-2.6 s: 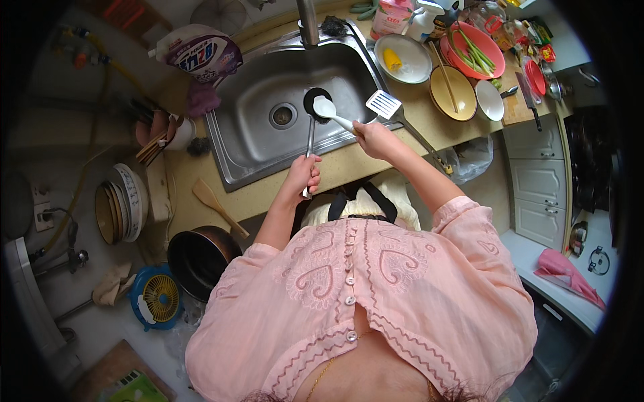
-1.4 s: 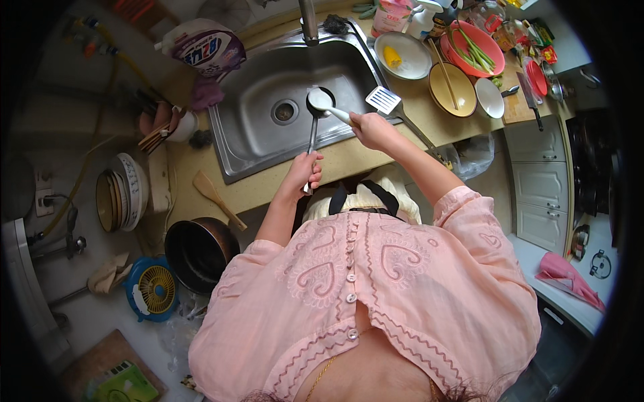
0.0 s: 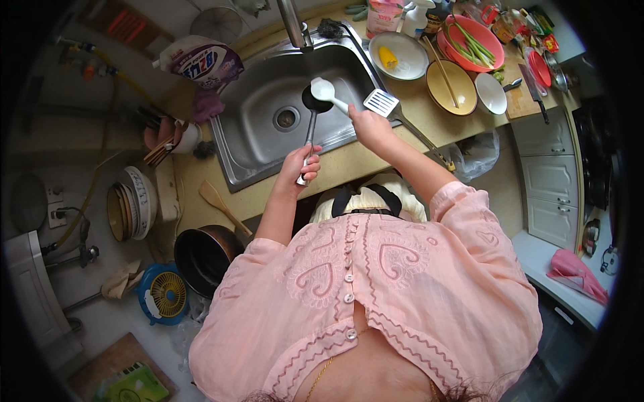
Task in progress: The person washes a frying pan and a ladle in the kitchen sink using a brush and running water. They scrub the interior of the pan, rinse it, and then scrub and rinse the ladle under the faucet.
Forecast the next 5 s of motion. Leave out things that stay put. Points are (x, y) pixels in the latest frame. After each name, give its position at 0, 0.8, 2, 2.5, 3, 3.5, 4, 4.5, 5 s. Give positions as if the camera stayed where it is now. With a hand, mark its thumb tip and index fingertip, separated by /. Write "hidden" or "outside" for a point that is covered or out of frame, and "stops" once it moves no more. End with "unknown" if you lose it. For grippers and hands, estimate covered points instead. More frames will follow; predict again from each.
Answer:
steel ladle: (311, 129) (306, 126) (307, 124) (306, 129) (299, 120) (311, 127) (315, 125) stops
white dish brush: (335, 100) (336, 108) (329, 120) (331, 121) (313, 141) (335, 106) (328, 105) (335, 94) (317, 98)
left hand: (308, 143)/(318, 149) (311, 144)/(319, 150) (287, 122)/(313, 143) (282, 123)/(313, 145) (269, 127)/(300, 144) (305, 139)/(317, 144) (315, 140)/(325, 145) (318, 136)/(330, 141) (318, 138)/(329, 140)
right hand: (357, 120)/(353, 107) (356, 118)/(351, 111) (350, 139)/(344, 130) (352, 139)/(348, 135) (346, 157)/(336, 143) (354, 122)/(352, 116) (347, 114)/(346, 112) (352, 104)/(348, 101) (344, 107)/(336, 99)

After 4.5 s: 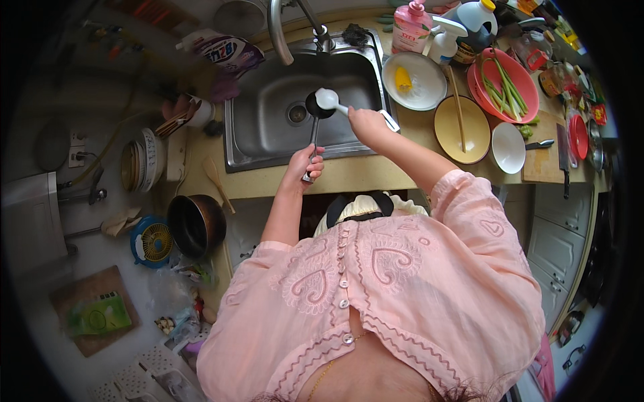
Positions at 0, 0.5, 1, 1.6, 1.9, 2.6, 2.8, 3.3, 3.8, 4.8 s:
steel ladle: (315, 129) (313, 130) (302, 124) (305, 124) (301, 125) (306, 128) (303, 122) (303, 123) (307, 128) (298, 121)
white dish brush: (339, 107) (320, 107) (334, 112) (338, 112) (333, 109) (329, 107) (329, 111) (322, 123) (326, 111) (337, 102)
left hand: (311, 145)/(321, 151) (310, 146)/(319, 151) (299, 140)/(305, 148) (300, 139)/(305, 147) (296, 140)/(303, 149) (300, 143)/(308, 151) (294, 133)/(305, 148) (286, 121)/(306, 143) (299, 142)/(307, 151) (282, 150)/(276, 145)
right hand: (353, 120)/(352, 116) (344, 121)/(340, 112) (348, 126)/(344, 117) (348, 129)/(350, 127) (342, 124)/(343, 121) (344, 125)/(346, 121) (344, 128)/(344, 122) (338, 146)/(337, 133) (347, 131)/(345, 120) (352, 127)/(352, 115)

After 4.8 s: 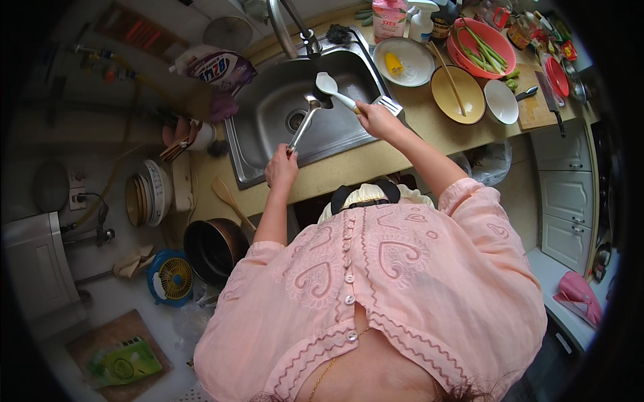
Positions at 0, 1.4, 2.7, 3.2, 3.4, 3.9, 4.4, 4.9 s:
steel ladle: (305, 123) (303, 126) (302, 131) (301, 133) (299, 134) (303, 146) (295, 138) (300, 123)
white dish brush: (339, 95) (328, 122) (327, 124) (327, 124) (327, 116) (327, 108) (343, 101) (350, 108)
left hand: (294, 154)/(287, 150) (298, 143)/(293, 142) (297, 147)/(293, 146) (297, 151)/(293, 150) (292, 156)/(289, 155) (286, 172)/(282, 162) (281, 175)/(274, 167) (293, 154)/(286, 150)
right hand: (359, 116)/(356, 105) (350, 136)/(348, 132) (347, 132)/(349, 134) (350, 135)/(349, 133) (351, 125)/(349, 123) (352, 111)/(347, 106) (373, 104)/(368, 107) (365, 120)/(362, 117)

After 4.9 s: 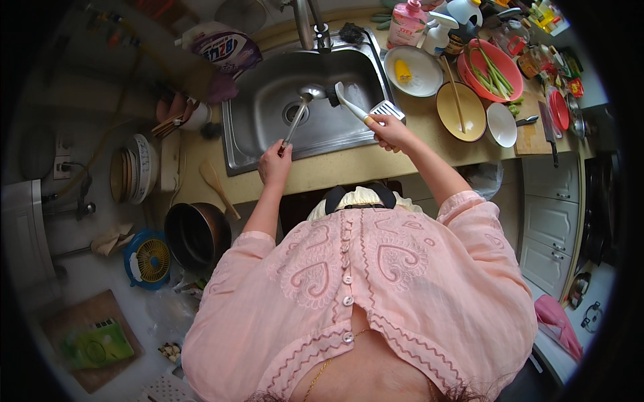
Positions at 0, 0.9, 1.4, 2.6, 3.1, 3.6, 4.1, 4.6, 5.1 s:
steel ladle: (299, 116) (300, 121) (302, 121) (305, 124) (302, 135) (305, 128) (294, 114) (305, 115) (311, 128)
white dish brush: (352, 108) (339, 103) (337, 106) (337, 99) (338, 100) (353, 98) (346, 109) (360, 99) (338, 109)
left hand: (288, 146)/(281, 141) (296, 150)/(288, 147) (297, 146)/(290, 147) (288, 151)/(284, 144) (276, 159)/(275, 149) (273, 156)/(273, 145) (285, 148)/(278, 141) (298, 139)/(301, 146) (302, 135)/(307, 141)
right hand: (366, 122)/(363, 118) (362, 125)/(359, 114) (362, 129)/(357, 117) (362, 114)/(360, 109) (365, 111)/(359, 107) (375, 105)/(374, 108) (365, 123)/(360, 122) (371, 125)/(372, 113) (347, 130)/(348, 122)

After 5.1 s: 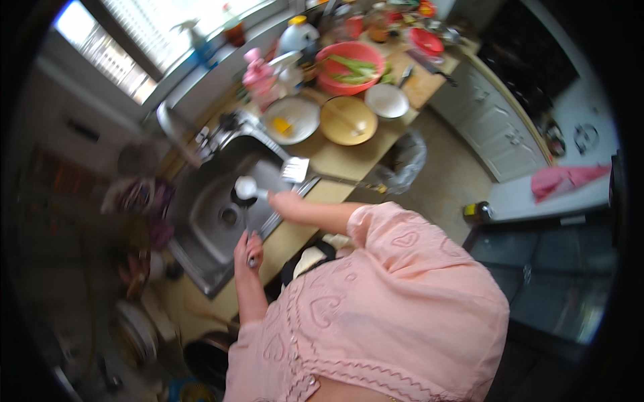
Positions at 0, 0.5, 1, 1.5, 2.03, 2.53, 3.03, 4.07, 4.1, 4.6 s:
steel ladle: (247, 221) (249, 214) (259, 207) (259, 201) (242, 213) (241, 209) (241, 200) (243, 200) (242, 202) (248, 210)
white dish brush: (257, 192) (259, 198) (269, 191) (266, 181) (232, 173) (191, 179) (194, 187) (194, 184) (196, 185) (258, 187)
left hand: (244, 231)/(250, 234) (251, 225)/(253, 231) (253, 217)/(259, 225) (254, 218)/(260, 223) (247, 222)/(255, 225) (248, 224)/(256, 224) (247, 217)/(254, 217) (247, 218)/(254, 218) (247, 219)/(254, 218) (254, 218)/(262, 223)
right hand: (275, 204)/(272, 196) (278, 208)/(278, 206) (285, 202)/(286, 200) (281, 191)/(283, 191) (265, 163)/(264, 153) (211, 150)/(213, 149) (214, 152)/(216, 153) (221, 159)/(215, 153) (223, 161)/(215, 153) (281, 187)/(268, 181)

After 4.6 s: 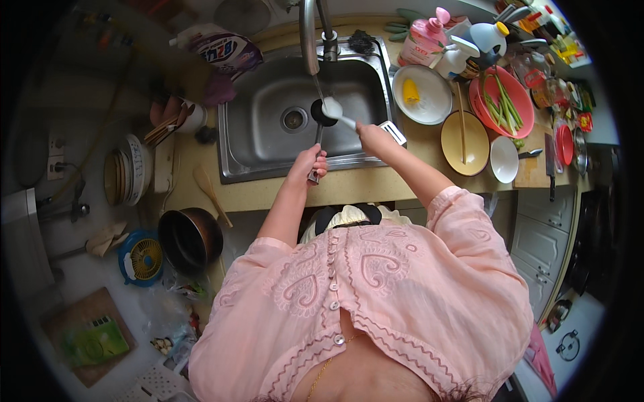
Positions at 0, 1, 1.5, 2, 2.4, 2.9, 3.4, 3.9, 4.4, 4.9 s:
steel ladle: (319, 133) (306, 129) (327, 104) (340, 102) (330, 103) (328, 94) (333, 93) (320, 97) (336, 97) (327, 88)
white dish brush: (342, 118) (328, 127) (350, 116) (349, 131) (351, 118) (356, 114) (358, 114) (341, 116) (359, 113) (335, 111)
left hand: (318, 143)/(322, 153) (299, 124)/(307, 144) (326, 97)/(325, 108) (326, 95)/(325, 102) (321, 95)/(319, 107) (311, 103)/(312, 95) (311, 98)/(316, 82) (302, 104)/(306, 87) (323, 99)/(321, 88) (307, 101)/(304, 86)
right hand: (362, 136)/(355, 121) (352, 152)/(349, 143) (361, 145)/(362, 130) (362, 157)/(360, 149) (360, 148)/(361, 134) (365, 143)/(367, 130) (365, 143)/(369, 129) (357, 151)/(358, 134) (364, 146)/(369, 131) (348, 147)/(353, 128)

